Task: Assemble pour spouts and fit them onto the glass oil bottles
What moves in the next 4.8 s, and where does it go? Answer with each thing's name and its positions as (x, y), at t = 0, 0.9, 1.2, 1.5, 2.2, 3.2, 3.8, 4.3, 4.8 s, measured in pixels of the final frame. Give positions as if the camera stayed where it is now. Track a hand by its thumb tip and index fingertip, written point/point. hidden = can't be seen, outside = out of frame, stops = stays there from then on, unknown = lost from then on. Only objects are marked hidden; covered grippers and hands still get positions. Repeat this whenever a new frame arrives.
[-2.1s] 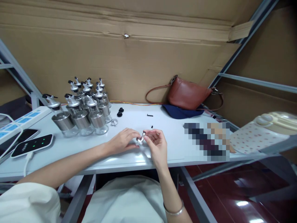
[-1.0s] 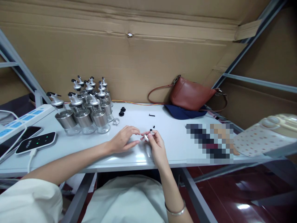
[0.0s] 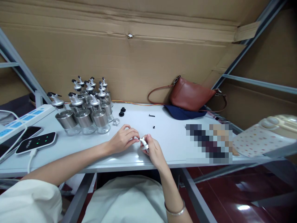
steel pour spout: (144, 143) (141, 136) (140, 136) (140, 137) (140, 140) (142, 137) (142, 140) (154, 133) (148, 136)
black ribbed stopper: (122, 114) (122, 114) (122, 114) (122, 114) (122, 114) hidden hidden (139, 127) (139, 132)
left hand: (139, 140)/(138, 139) (134, 131)/(135, 132) (134, 131)/(135, 133) (134, 132)/(135, 136) (134, 135)/(135, 136) (125, 111)/(126, 112) (123, 110)/(124, 111) (135, 126)/(135, 128) (136, 128)/(134, 132)
right hand: (148, 134)/(142, 146) (142, 136)/(138, 137) (141, 138)/(138, 136) (138, 141)/(138, 137) (144, 136)/(138, 144) (144, 136)/(146, 131) (143, 137)/(142, 132) (158, 134)/(161, 128) (151, 137)/(152, 139)

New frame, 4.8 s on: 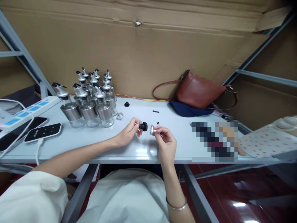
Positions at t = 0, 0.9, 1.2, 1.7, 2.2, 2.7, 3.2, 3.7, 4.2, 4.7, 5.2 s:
steel pour spout: (153, 131) (151, 130) (150, 131) (148, 132) (146, 131) (145, 130) (145, 132) (146, 133) (144, 137) (146, 128) (146, 128)
black ribbed stopper: (144, 126) (144, 130) (144, 131) (143, 130) (142, 130) (143, 129) (144, 130) stops
left hand: (141, 123)/(138, 127) (144, 126)/(139, 129) (143, 126)/(139, 130) (142, 125)/(138, 129) (140, 126)/(138, 130) (141, 124)/(139, 124) (144, 127)/(142, 128) (145, 131)/(146, 128) (146, 139)/(144, 132) (146, 135)/(145, 127) (147, 137)/(147, 128)
right hand: (156, 132)/(157, 134) (152, 132)/(152, 134) (152, 133)/(151, 131) (149, 134)/(151, 134) (147, 133)/(148, 134) (147, 132)/(147, 128) (147, 131)/(146, 129) (147, 134)/(148, 130) (145, 137)/(146, 133) (147, 136)/(148, 127) (146, 133)/(147, 129)

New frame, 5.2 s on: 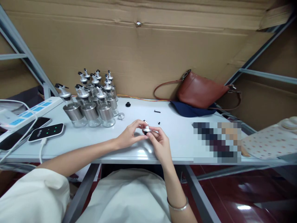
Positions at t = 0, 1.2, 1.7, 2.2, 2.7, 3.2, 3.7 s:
black ribbed stopper: (146, 133) (146, 136) (147, 138) (148, 137) (148, 136) (146, 136) (147, 133)
black spout lever: (157, 112) (156, 120) (154, 125) (153, 126) (153, 126) (151, 126) (149, 123)
left hand: (148, 137)/(148, 128) (147, 141)/(150, 133) (148, 143)/(152, 133) (148, 139)/(152, 134) (147, 139)/(152, 135) (146, 140)/(150, 134) (148, 137)/(150, 129)
right hand: (147, 133)/(148, 129) (159, 121)/(160, 125) (158, 129)/(159, 130) (156, 130)/(156, 130) (155, 131)/(155, 129) (148, 137)/(151, 127) (151, 133)/(151, 124)

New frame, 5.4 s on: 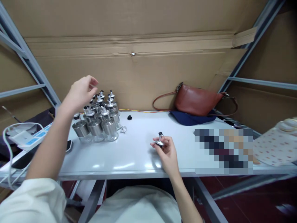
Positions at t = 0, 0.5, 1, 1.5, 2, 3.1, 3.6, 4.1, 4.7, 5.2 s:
steel pour spout: (159, 141) (162, 140) (165, 139) (167, 139) (168, 128) (151, 130) (152, 130) (150, 133) (91, 125) (95, 116)
black ribbed stopper: (158, 146) (162, 146) (164, 145) (165, 144) (165, 131) hidden hidden hidden hidden hidden
black spout lever: (161, 134) (162, 135) (166, 135) (171, 134) (176, 122) (155, 121) (155, 125) (153, 127) (89, 122) (93, 112)
steel-sleeved glass oil bottle: hidden (98, 114) (115, 126) (144, 149) (149, 146) (146, 150) (147, 152) (145, 152) (96, 142) (99, 132)
left hand: (99, 93)/(100, 89) (96, 107)/(96, 103) unknown
right hand: (155, 144)/(159, 144) (158, 144)/(155, 144) (161, 142)/(159, 141) (163, 142)/(162, 137) (158, 140)/(164, 121) (151, 138)/(143, 129) (151, 138)/(143, 129) (150, 145)/(149, 135) (119, 152)/(116, 124) unknown

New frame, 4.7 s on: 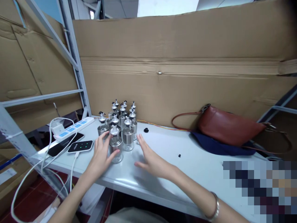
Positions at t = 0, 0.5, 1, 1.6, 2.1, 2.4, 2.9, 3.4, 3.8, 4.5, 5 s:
steel pour spout: (115, 130) (118, 122) (116, 118) stops
black spout lever: (113, 126) (116, 118) (116, 114) stops
steel-sleeved glass oil bottle: (116, 147) (119, 137) (118, 134) stops
steel-sleeved glass oil bottle: (129, 137) (129, 137) (129, 136) (129, 137) (129, 137) (129, 137) (128, 138) (131, 159) (154, 169) (169, 174) (173, 175)
steel pour spout with black lever and stopper: (128, 122) (128, 121) (128, 120) (128, 120) (128, 120) (128, 120) (127, 123) (131, 138) (157, 149) (175, 151) (180, 153)
left hand: (117, 148)/(114, 134) (118, 138)/(116, 127) (104, 123)/(102, 114) (107, 116)/(107, 112) (98, 115)/(98, 112) (97, 116)/(97, 112) (101, 122)/(98, 110) (111, 124)/(103, 114) (149, 141)/(153, 137) (172, 154)/(180, 154) (177, 156)/(185, 156)

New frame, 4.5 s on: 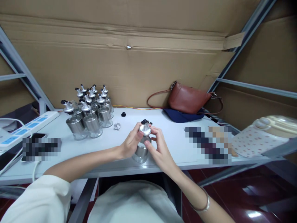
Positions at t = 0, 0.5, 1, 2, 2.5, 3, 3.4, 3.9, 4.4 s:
steel-sleeved glass oil bottle: (142, 149) (145, 149) (143, 149) (145, 149) (114, 139) (110, 131) (106, 126) stops
steel pour spout with black lever and stopper: (145, 128) (149, 128) (148, 129) (158, 120) (145, 136) (143, 138) (143, 138) (140, 139) (137, 144)
left hand: (142, 131)/(150, 129) (146, 132)/(154, 130) (144, 134)/(151, 124) (149, 138)/(154, 132) (113, 127)/(112, 127) unknown
right hand: (146, 139)/(147, 128) (149, 129)/(142, 124) (148, 134)/(141, 127) (164, 115)/(152, 118) (146, 134)/(141, 136) (142, 139)/(139, 140) (142, 140)/(139, 141) (143, 140)/(138, 138) (142, 141)/(141, 134)

